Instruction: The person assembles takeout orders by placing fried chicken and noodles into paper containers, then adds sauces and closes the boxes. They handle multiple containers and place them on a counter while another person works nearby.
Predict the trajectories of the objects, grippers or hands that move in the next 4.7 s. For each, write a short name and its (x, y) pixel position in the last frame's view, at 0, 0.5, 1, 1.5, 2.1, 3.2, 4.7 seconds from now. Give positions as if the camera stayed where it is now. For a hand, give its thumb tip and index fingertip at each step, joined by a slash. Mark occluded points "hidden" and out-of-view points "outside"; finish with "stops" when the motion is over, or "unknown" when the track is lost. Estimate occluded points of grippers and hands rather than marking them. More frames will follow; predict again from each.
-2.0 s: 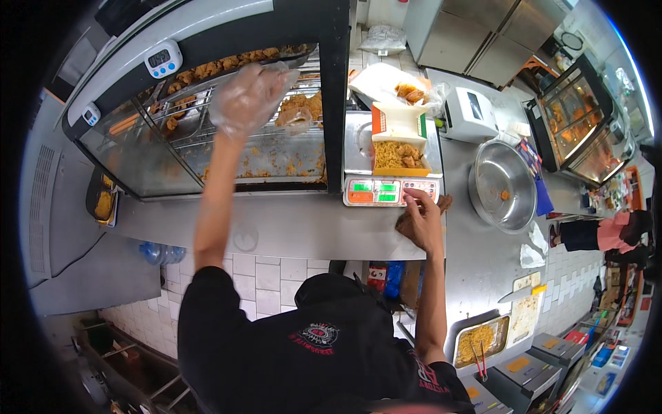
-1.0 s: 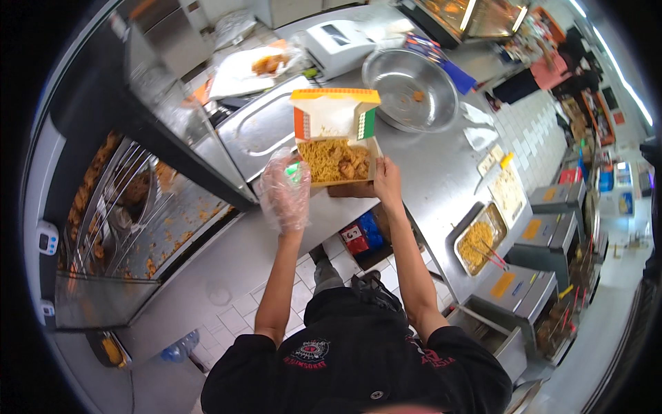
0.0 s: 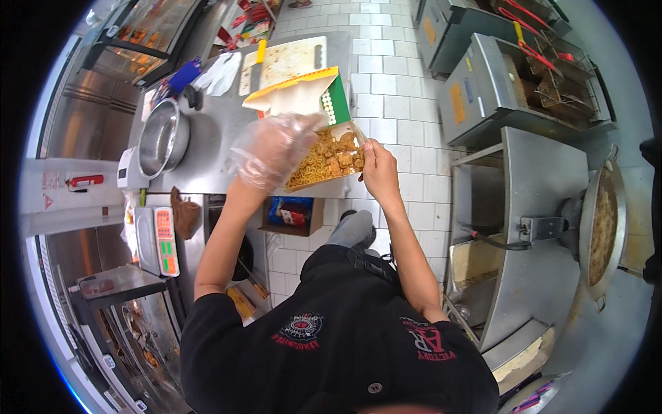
orange and green takeout box of noodles and chicken: (316, 145) (403, 58) outside outside (223, 1) outside outside
left hand: (317, 142)/(318, 122) (345, 73)/(346, 76) (368, 2)/(369, 10) outside (222, 6)/(224, 9) outside outside
right hand: (366, 143)/(358, 148) (439, 65)/(429, 68) outside outside outside outside outside

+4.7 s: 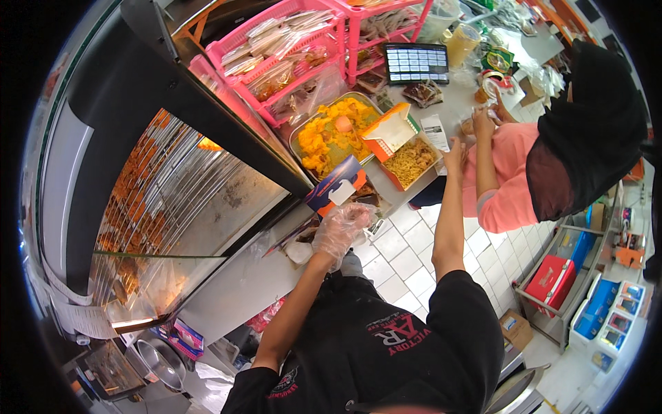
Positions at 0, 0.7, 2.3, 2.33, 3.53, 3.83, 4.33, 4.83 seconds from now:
blue and pink takeout box: (187, 338) (187, 338) (187, 338) (187, 338) (187, 338) (187, 338) (191, 368) (256, 404)
left hand: (367, 215)/(368, 213) (310, 231)/(311, 227) (232, 364)/(232, 338) (233, 370)/(234, 344) (338, 312)/(342, 305) (333, 315)/(338, 309) (263, 392)/(262, 385) (270, 410)/(263, 409)
right hand: (442, 149)/(452, 137) (387, 6)/(393, 7) (265, 367)/(253, 364) (264, 374)/(253, 370) (322, 326)/(322, 322) (240, 340)/(239, 336) (211, 374)/(198, 362) (266, 407)/(260, 407)

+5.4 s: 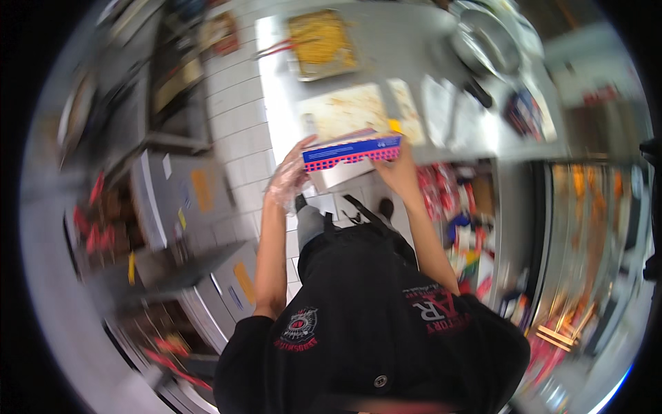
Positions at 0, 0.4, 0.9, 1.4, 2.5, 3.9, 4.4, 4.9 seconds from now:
blue and pink takeout box: (350, 159) (427, 202) (408, 183) (382, 173) (398, 204) (224, 133) (183, 136) (148, 121)
metal mesh skimmer: hidden hidden hidden hidden hidden (84, 176) (78, 209) (43, 211)
left hand: (313, 157)/(317, 140) (400, 183)/(412, 150) (386, 172)/(384, 160) (361, 178)/(349, 164) (384, 197)/(386, 164) (199, 146)/(197, 137) (171, 151)/(165, 144) (140, 140)/(134, 137)
right hand: (372, 160)/(381, 147) (433, 208)/(442, 194) (457, 212)/(461, 197) (435, 207)/(441, 191) (424, 218)/(435, 202) (183, 89)/(184, 93) (106, 178)/(112, 176) (57, 161)/(65, 150)

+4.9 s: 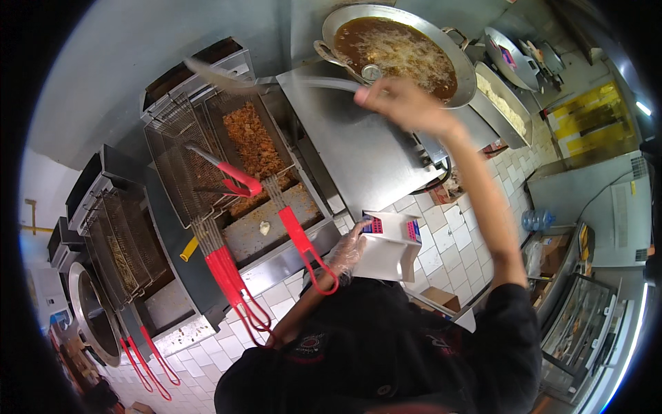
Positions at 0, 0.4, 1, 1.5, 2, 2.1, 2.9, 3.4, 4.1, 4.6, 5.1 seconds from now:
blue and pink takeout box: (387, 245) (397, 199) (378, 210) (366, 213) (365, 206) (363, 205) (360, 211) (353, 218) (354, 214) (347, 218) (348, 219)
metal mesh skimmer: (253, 83) (447, 21) (498, 62) (474, 78) (441, 68) (437, 67) (484, 54) (452, 76) (443, 54) (477, 48) (464, 45)
left hand: (364, 238)/(368, 222) (372, 206)/(367, 191) (356, 226)/(347, 208) (341, 228)/(331, 211) (341, 221)/(332, 204) (339, 222)/(329, 205) (336, 225)/(327, 209) (330, 233)/(321, 216) (332, 230)/(323, 213) (325, 235)/(316, 218) (327, 235)/(317, 219)
right hand: (362, 97)/(374, 104) (495, 20)/(493, 9) (520, 58)/(523, 54) (495, 79)/(498, 75) (466, 80)/(467, 80) (469, 80)/(470, 79) (518, 60)/(515, 48) (485, 84)/(485, 77) (479, 59)/(481, 53) (511, 40)/(513, 33) (498, 51)/(495, 40)

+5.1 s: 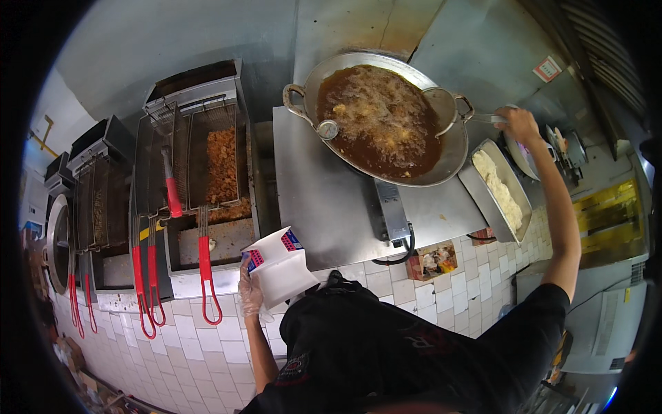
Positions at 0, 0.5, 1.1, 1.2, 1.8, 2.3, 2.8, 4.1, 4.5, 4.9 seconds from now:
blue and pink takeout box: (279, 266) (281, 267) (282, 266) (284, 265) (289, 263) (288, 264) (282, 266) (275, 275) (269, 283) (252, 297)
metal mesh skimmer: (453, 114) (415, 121) (473, 144) (468, 156) (414, 152) (409, 126) (439, 129) (464, 116) (379, 54) (194, 86)
left hand: (254, 273)/(249, 255) (255, 278)/(249, 259) (256, 270)/(253, 253) (259, 269)/(256, 252) (262, 265)/(261, 248) (262, 269)/(260, 250) (257, 274)/(253, 255) (251, 283)/(245, 266) (246, 289)/(240, 274) (232, 308)/(223, 291)
right hand: (499, 127)/(498, 114) (468, 122)/(471, 121) (522, 107)/(533, 103) (519, 118)/(531, 117) (440, 171)/(451, 174) (452, 149)/(463, 148) (485, 143)/(492, 132) (523, 135)/(534, 134) (480, 74)/(492, 65) (236, 57)/(246, 40)

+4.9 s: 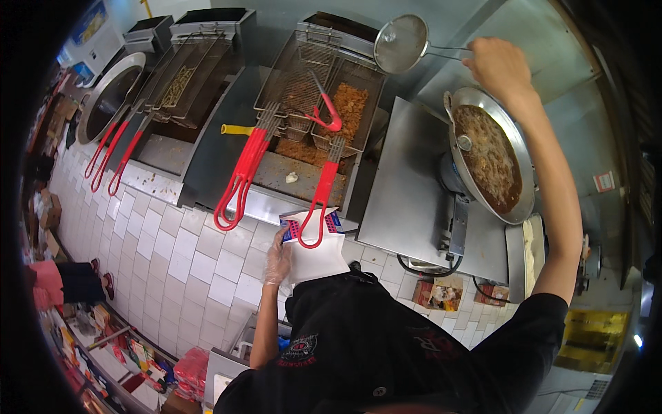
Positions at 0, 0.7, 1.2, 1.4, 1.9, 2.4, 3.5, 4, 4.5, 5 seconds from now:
blue and pink takeout box: (314, 244) (314, 251) (251, 279) (230, 293) (183, 366) (225, 384) (362, 401) (345, 408) (358, 411) outside
metal mesh skimmer: (417, 47) (357, 108) hidden hidden hidden hidden hidden hidden hidden hidden
red-handled metal tongs: hidden hidden (320, 410) (320, 410) (320, 410) (320, 410) outside (306, 409) (309, 410) outside
left hand: (287, 246)/(287, 226) (287, 258)/(280, 239) (247, 307)/(226, 302) (237, 322)/(220, 319) (196, 380)/(193, 389) (240, 380)/(250, 379) (361, 396)/(360, 390) (355, 404)/(352, 395) (372, 406)/(370, 399) outside
right hand: (469, 59)/(477, 53) (354, 184)/(363, 155) (303, 258)/(302, 237) (243, 283)/(226, 263) (163, 338)/(160, 353) (196, 411)/(196, 413) (273, 412)/(274, 413) (296, 411)/(290, 405) (302, 407)/(296, 401) outside

